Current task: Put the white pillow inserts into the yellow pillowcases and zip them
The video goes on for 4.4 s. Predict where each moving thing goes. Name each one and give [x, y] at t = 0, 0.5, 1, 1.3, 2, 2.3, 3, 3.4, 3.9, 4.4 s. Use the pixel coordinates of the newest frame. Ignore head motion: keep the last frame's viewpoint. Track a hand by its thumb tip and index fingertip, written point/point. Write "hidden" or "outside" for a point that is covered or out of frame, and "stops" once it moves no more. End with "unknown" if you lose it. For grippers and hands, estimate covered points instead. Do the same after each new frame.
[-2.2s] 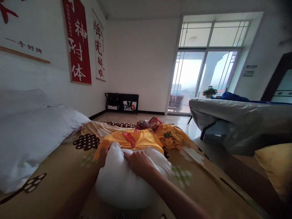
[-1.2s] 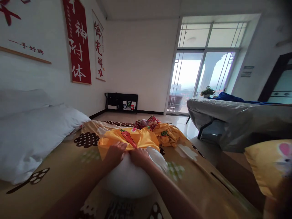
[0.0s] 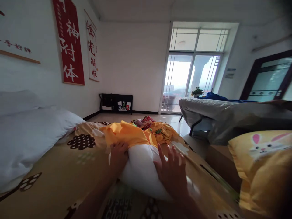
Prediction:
white pillow insert: [144, 170] [147, 166] [144, 166] [141, 167] [164, 172] [160, 173] [170, 173] [174, 181] [161, 190] [152, 151]
yellow pillowcase with carrot print: [128, 135] [130, 134] [129, 137] [128, 136] [118, 137] [115, 134] [124, 137] [118, 143] [122, 134] [126, 125]
left hand: [124, 150]/[128, 151] [131, 148]/[134, 150] [116, 157]/[121, 149] [119, 152]/[121, 150] [154, 143]/[156, 148] [151, 146]/[151, 142] [153, 156]/[156, 156] [148, 161]/[149, 164] unknown
right hand: [153, 162]/[157, 147] [136, 166]/[138, 150] [140, 167]/[142, 148] [141, 167]/[145, 148] [153, 181]/[149, 167] [159, 171]/[157, 157] [155, 150]/[152, 147] [193, 169]/[194, 153] [177, 185]/[173, 164] [145, 157]/[135, 149]

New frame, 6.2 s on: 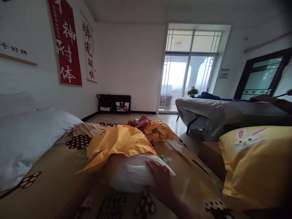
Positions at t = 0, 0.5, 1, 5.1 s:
white pillow insert: [135, 172] [140, 165] [125, 156] [151, 185]
yellow pillowcase with carrot print: hidden hidden [106, 139] [145, 148]
right hand: [146, 184]/[146, 161] [158, 152]/[156, 156] [129, 179]/[118, 175] [150, 186]/[146, 170]

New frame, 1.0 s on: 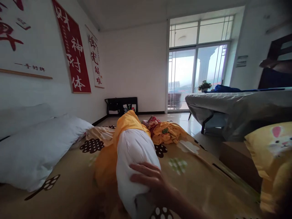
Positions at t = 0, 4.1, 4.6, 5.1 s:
white pillow insert: [136, 161] [167, 195] [159, 186] [168, 175]
yellow pillowcase with carrot print: [116, 143] [157, 153] [157, 148] [158, 144]
left hand: [104, 181]/[104, 172] [147, 175]/[151, 184] [135, 173]/[137, 180] [137, 169]/[138, 175]
right hand: [142, 186]/[130, 181] [166, 196]/[159, 177] [155, 186]/[148, 175] [145, 198]/[143, 200]

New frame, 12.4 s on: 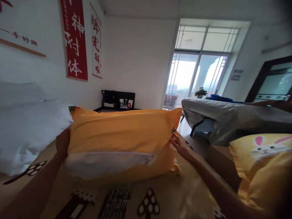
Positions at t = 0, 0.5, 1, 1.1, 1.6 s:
white pillow insert: [107, 163] [110, 141] [119, 142] [119, 139] [123, 138]
yellow pillowcase with carrot print: [123, 140] [126, 152] [131, 158] [130, 155] [132, 157]
left hand: [74, 131]/[73, 132] [81, 146]/[85, 149] [90, 147]/[90, 149] [92, 144]/[93, 142] [104, 142]/[104, 145]

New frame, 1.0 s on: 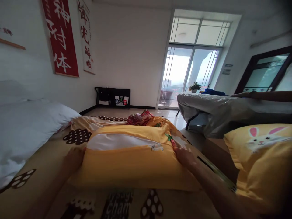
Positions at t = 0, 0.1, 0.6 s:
white pillow insert: [116, 142] [116, 140] [120, 137]
left hand: [85, 150]/[84, 152] [86, 147]/[87, 145] [100, 144]/[100, 147]
right hand: [177, 149]/[173, 144] [170, 144]/[166, 140] [146, 145]/[146, 143]

